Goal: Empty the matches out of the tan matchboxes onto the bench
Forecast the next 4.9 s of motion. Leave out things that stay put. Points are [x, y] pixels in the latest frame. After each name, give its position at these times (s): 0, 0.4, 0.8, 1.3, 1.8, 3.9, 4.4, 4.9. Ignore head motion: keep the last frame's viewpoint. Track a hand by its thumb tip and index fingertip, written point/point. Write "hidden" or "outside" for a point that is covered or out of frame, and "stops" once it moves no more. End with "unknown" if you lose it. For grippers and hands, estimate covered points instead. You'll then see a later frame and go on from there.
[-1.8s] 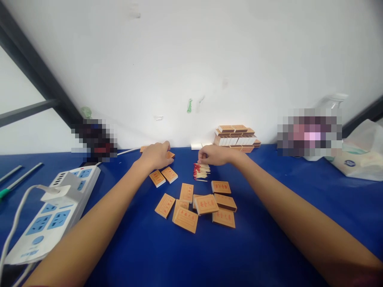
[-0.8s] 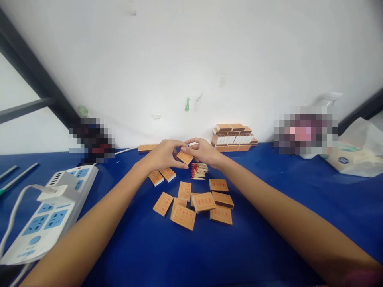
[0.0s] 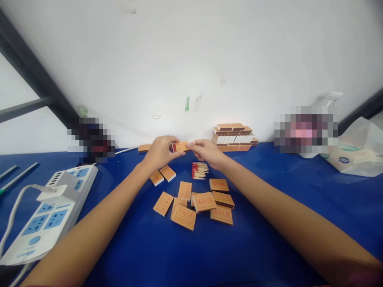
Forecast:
tan matchbox sleeve: [182, 147] [188, 144] [197, 145] [207, 135] [264, 132] hidden [256, 138] [256, 138]
white matchbox tray: [174, 147] [176, 146] [175, 148] [175, 147] [176, 148] [178, 149] [181, 149] [191, 156]
bunch of red-tipped matches: [174, 147] [177, 145] [175, 146] [175, 146] [176, 147] [178, 147] [181, 147] [191, 156]
left hand: [184, 153]/[181, 147] [179, 152]/[177, 144] [175, 153]/[173, 146] [175, 153]/[174, 146] [176, 154]/[174, 146] [178, 154]/[176, 148] [181, 155]/[179, 146] [190, 162]/[190, 151]
right hand: [183, 144]/[191, 151] [191, 140]/[199, 147] [200, 142]/[207, 146] [212, 133]/[221, 139] [268, 131]/[271, 138] unknown

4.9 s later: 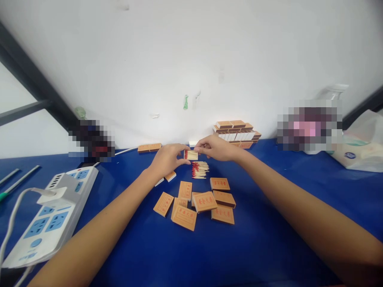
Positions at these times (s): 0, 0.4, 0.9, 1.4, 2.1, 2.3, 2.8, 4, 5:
white matchbox tray: [191, 155] [188, 158] [184, 163] [185, 167] [185, 168] [185, 166] [187, 148] [173, 143] hidden
bunch of red-tipped matches: [191, 155] [188, 158] [186, 166] [186, 168] [186, 170] stops
tan matchbox sleeve: [156, 147] [156, 147] [156, 147] [156, 147] [156, 147] [156, 147] [156, 147] hidden [187, 144]
left hand: [190, 162]/[190, 150] [188, 165]/[188, 154] [186, 172]/[188, 161] [185, 178]/[184, 169] [185, 177]/[185, 164] [186, 178]/[188, 162] [191, 157]/[194, 143] [172, 144]/[170, 140] [182, 152]/[183, 146]
right hand: [192, 150]/[194, 155] [189, 155]/[194, 158] [189, 162]/[192, 163] [192, 170]/[194, 168] [190, 174]/[186, 167] [191, 171]/[187, 165] [189, 140]/[194, 152] [204, 141]/[209, 148] [193, 135]/[194, 146]

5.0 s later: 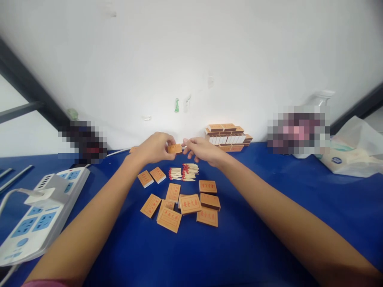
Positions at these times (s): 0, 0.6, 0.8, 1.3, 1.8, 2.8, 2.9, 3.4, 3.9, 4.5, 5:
white matchbox tray: hidden hidden hidden [171, 149] [172, 156] [174, 159] [175, 158] [175, 163] [175, 163] [175, 168] [173, 170]
bunch of red-tipped matches: hidden hidden hidden [169, 148] [169, 156] [170, 159] [171, 160] [171, 169] [171, 169] [169, 177] [169, 177]
left hand: [172, 155]/[173, 149] [174, 153]/[174, 147] [173, 153]/[175, 149] [171, 155]/[172, 148] [172, 162]/[173, 154] [175, 165]/[174, 157] [175, 165]/[175, 158] [173, 172]/[174, 161] stops
right hand: [183, 139]/[184, 149] [185, 140]/[186, 147] [181, 144]/[186, 153] [189, 146]/[193, 151] [186, 150]/[190, 156] [179, 157]/[181, 160] [179, 157]/[182, 160] [180, 168]/[184, 164] [177, 170]/[181, 167] [177, 175]/[181, 168] [174, 177]/[178, 169]

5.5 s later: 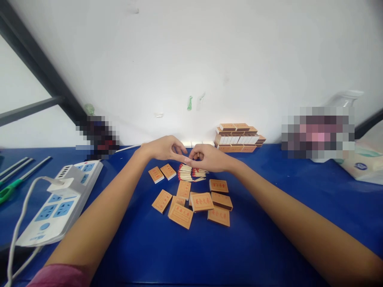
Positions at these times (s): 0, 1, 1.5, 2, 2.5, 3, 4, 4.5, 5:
white matchbox tray: [186, 161] [171, 148] [176, 145] [180, 144] stops
tan matchbox sleeve: [144, 145] [144, 145] [144, 145] [147, 147] [158, 146] [182, 144] [194, 147] [201, 147] [198, 151]
white matchbox tray: hidden hidden hidden hidden hidden hidden [173, 148] [180, 150] [180, 150]
bunch of red-tipped matches: hidden hidden hidden hidden hidden hidden [173, 146] [180, 149] [180, 149]
left hand: [187, 163]/[187, 157] [174, 151]/[168, 146] [173, 149]/[173, 146] [148, 150]/[148, 139] [158, 152]/[156, 145] [180, 150]/[184, 144] [172, 156]/[172, 148] [179, 159]/[178, 149] [179, 159]/[179, 149]
right hand: [187, 164]/[191, 165] [197, 147]/[202, 153] [202, 156]/[200, 153] [197, 157]/[202, 151] [196, 147]/[197, 149] [191, 140]/[191, 145] [199, 144]/[202, 150] [204, 144]/[210, 152] [198, 158]/[195, 149]

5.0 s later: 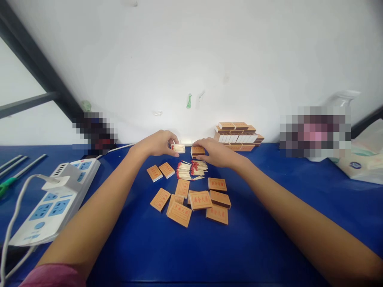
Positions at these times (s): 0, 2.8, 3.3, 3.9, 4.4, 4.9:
tan matchbox sleeve: [197, 155] [260, 142] [260, 142] [263, 143] [268, 144] [268, 144]
tan matchbox sleeve: [197, 149] [262, 139] [261, 139] [264, 139] [268, 139] [268, 139]
white matchbox tray: [179, 148] [179, 149] [179, 149] [182, 150] [187, 157] [186, 156]
bunch of red-tipped matches: [179, 147] [181, 147] [181, 147] [184, 150] [188, 156] [187, 159]
left hand: [178, 157]/[178, 147] [178, 157]/[177, 146] [179, 157]/[177, 147] [181, 159]/[180, 149] [185, 163]/[186, 156] [189, 161]/[185, 156]
right hand: [197, 156]/[193, 148] [270, 148]/[268, 143] [272, 150]/[269, 144] [228, 129]/[228, 132] [192, 156]/[193, 158] [191, 159]/[193, 158]

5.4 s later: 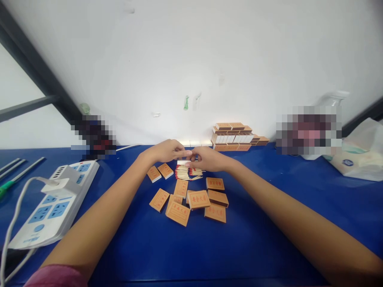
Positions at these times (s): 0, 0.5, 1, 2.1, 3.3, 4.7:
white matchbox tray: [184, 162] [185, 161] [192, 155] [168, 141] [163, 145] [163, 145]
tan matchbox: [165, 171] [165, 171] [165, 171] [165, 171] [165, 171] [195, 169]
left hand: [192, 155]/[177, 160] [191, 147]/[180, 160] [191, 148]/[184, 162] [169, 138]/[166, 139] [164, 146]/[155, 142] [193, 179]/[193, 163]
right hand: [185, 166]/[192, 164] [187, 168]/[188, 158] [194, 157]/[195, 156] [193, 139]/[191, 148] [195, 146]/[196, 152] [198, 178]/[196, 166]

